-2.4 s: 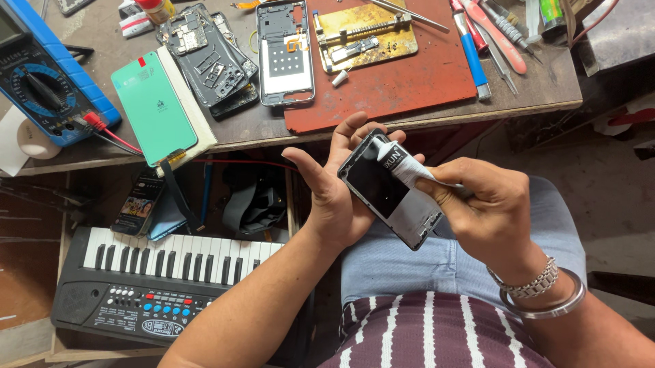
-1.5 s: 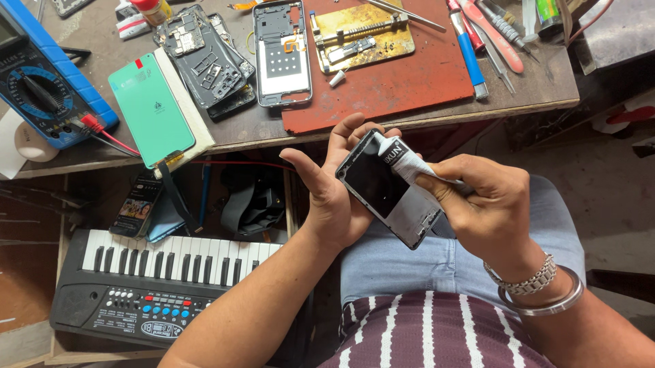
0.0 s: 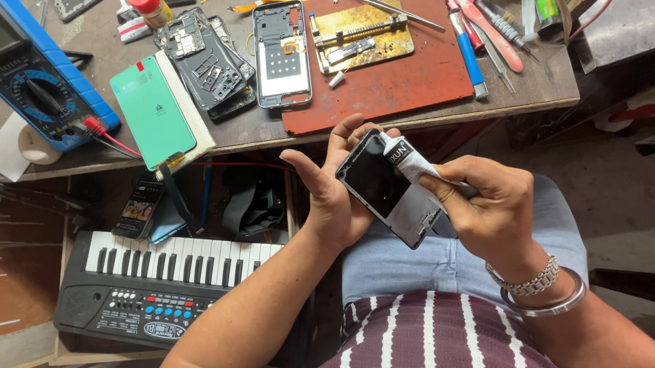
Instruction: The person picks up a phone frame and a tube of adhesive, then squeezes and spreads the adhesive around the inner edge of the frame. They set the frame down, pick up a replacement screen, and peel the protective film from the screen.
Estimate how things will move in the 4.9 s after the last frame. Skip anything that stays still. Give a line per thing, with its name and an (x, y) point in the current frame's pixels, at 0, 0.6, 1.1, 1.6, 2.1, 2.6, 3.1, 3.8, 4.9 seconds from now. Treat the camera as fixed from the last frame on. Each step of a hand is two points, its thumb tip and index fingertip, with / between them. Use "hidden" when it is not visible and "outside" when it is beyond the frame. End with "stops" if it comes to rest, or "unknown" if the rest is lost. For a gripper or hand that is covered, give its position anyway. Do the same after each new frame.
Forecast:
black and silver phone frame: (392, 189) (381, 184) (338, 163) (335, 147) (360, 117) (349, 119) (349, 117) (379, 111) (382, 112)
white adhesive tube: (419, 169) (500, 158) (433, 172) (429, 149) (445, 52) (430, 36) (467, 75) (407, 147) (375, 164)
left hand: (279, 157)/(361, 118) (259, 154)/(341, 109) (211, 153)/(289, 104) (253, 116)/(276, 91) (226, 131)/(335, 106) (235, 121)/(330, 109) (246, 124)/(341, 104) (263, 115)/(358, 84) (267, 116)/(364, 84)
right hand: (428, 176)/(433, 173) (497, 186)/(481, 171) (410, 179)/(400, 169) (397, 156)/(399, 131) (423, 77)/(416, 49) (402, 62)/(405, 44) (447, 83)/(455, 64) (421, 160)/(424, 146) (403, 170)/(392, 162)

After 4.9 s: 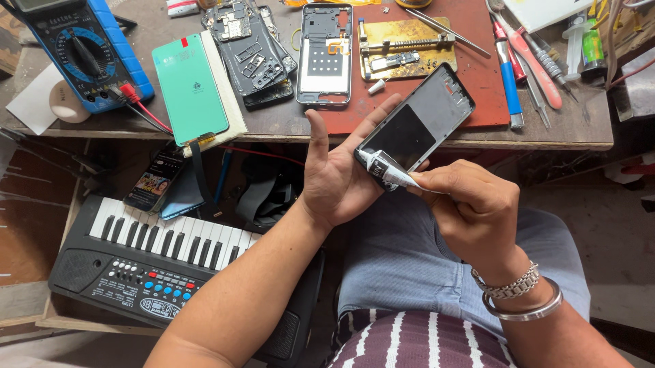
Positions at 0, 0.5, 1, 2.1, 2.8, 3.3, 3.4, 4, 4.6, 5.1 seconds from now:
white adhesive tube: (399, 177) (399, 175) (398, 176) (410, 166) (414, 162) (417, 158) (412, 164) (420, 154) (421, 151) (422, 149)
right hand: (425, 187)/(418, 177) (423, 186)/(419, 174) (426, 188)/(420, 177) (425, 177)/(427, 165) (430, 172)/(432, 162) (433, 169)/(434, 159) (432, 172)/(433, 162) (438, 166)/(439, 156) (442, 162)/(440, 152) (441, 162)/(443, 152)

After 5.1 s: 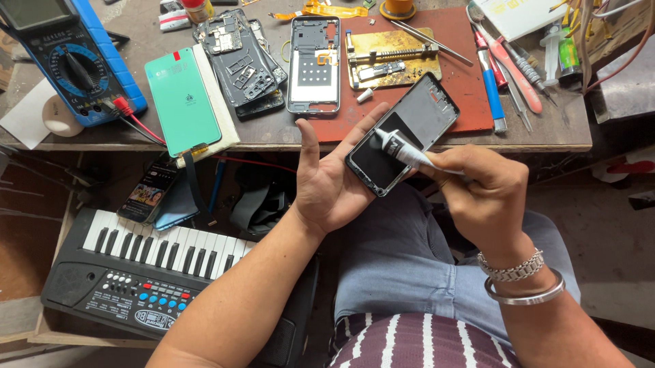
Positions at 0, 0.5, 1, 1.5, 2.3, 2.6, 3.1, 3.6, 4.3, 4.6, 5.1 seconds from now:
white adhesive tube: (411, 154) (418, 148) (420, 146) (423, 144) (421, 145) (427, 139) (431, 134) (435, 133) (439, 126) (441, 125) (443, 122)
right hand: (430, 166)/(432, 156) (436, 161)/(437, 151) (439, 157)/(440, 149) (445, 156)/(443, 146) (443, 156)/(441, 147) (443, 150)/(447, 143) (449, 146)/(451, 139) (451, 142)/(454, 136) (457, 137)/(459, 129) stops

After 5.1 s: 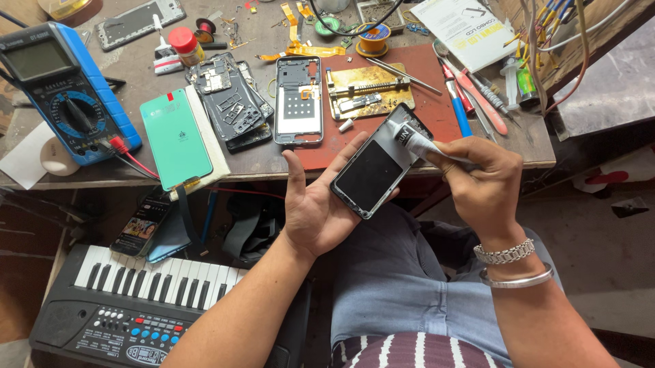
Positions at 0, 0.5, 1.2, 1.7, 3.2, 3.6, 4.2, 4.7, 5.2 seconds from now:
black and silver phone frame: (381, 160) (381, 161) hidden hidden hidden hidden (382, 161) (385, 161) (406, 162)
white adhesive tube: (421, 145) (423, 143) (427, 138) (430, 136) (429, 135) (433, 133) (489, 147) (431, 202) (485, 180)
right hand: (435, 155)/(440, 148) (436, 152)/(440, 146) (439, 146)/(443, 140) (439, 143)/(443, 136) (436, 145)/(444, 137) (441, 142)/(446, 135) (492, 151)/(494, 141) (447, 212)/(411, 180) (496, 189)/(456, 156)

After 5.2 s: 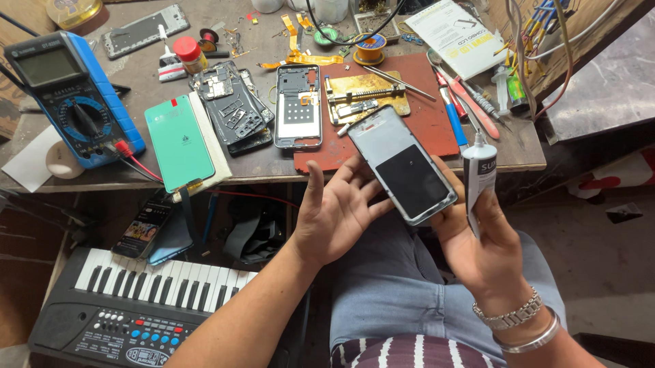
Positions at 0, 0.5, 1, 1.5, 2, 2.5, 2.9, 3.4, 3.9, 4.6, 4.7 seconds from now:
black and silver phone frame: (402, 165) (390, 179) (395, 191) stops
white adhesive tube: (479, 182) (483, 177) (412, 181) (387, 189) (383, 191) (383, 190) (384, 188) (388, 185) (390, 181) (392, 179) (396, 175)
left hand: (306, 164)/(377, 143) (297, 160)/(383, 148) (310, 162)/(390, 154) (310, 162)/(397, 165) (309, 162)/(393, 162) (310, 161)/(395, 164) (309, 162)/(394, 165) (309, 162)/(394, 165) (309, 163)/(394, 166) (309, 162)/(392, 162) (309, 162)/(391, 161)
right hand: (490, 190)/(451, 159) (498, 187)/(474, 168) (428, 192)/(433, 179) (404, 197)/(404, 187) (406, 198)/(402, 189) (406, 198)/(403, 190) (406, 197)/(403, 189) (407, 193)/(405, 186) (407, 191)/(407, 183) (411, 189)/(410, 180) (413, 185)/(412, 176)

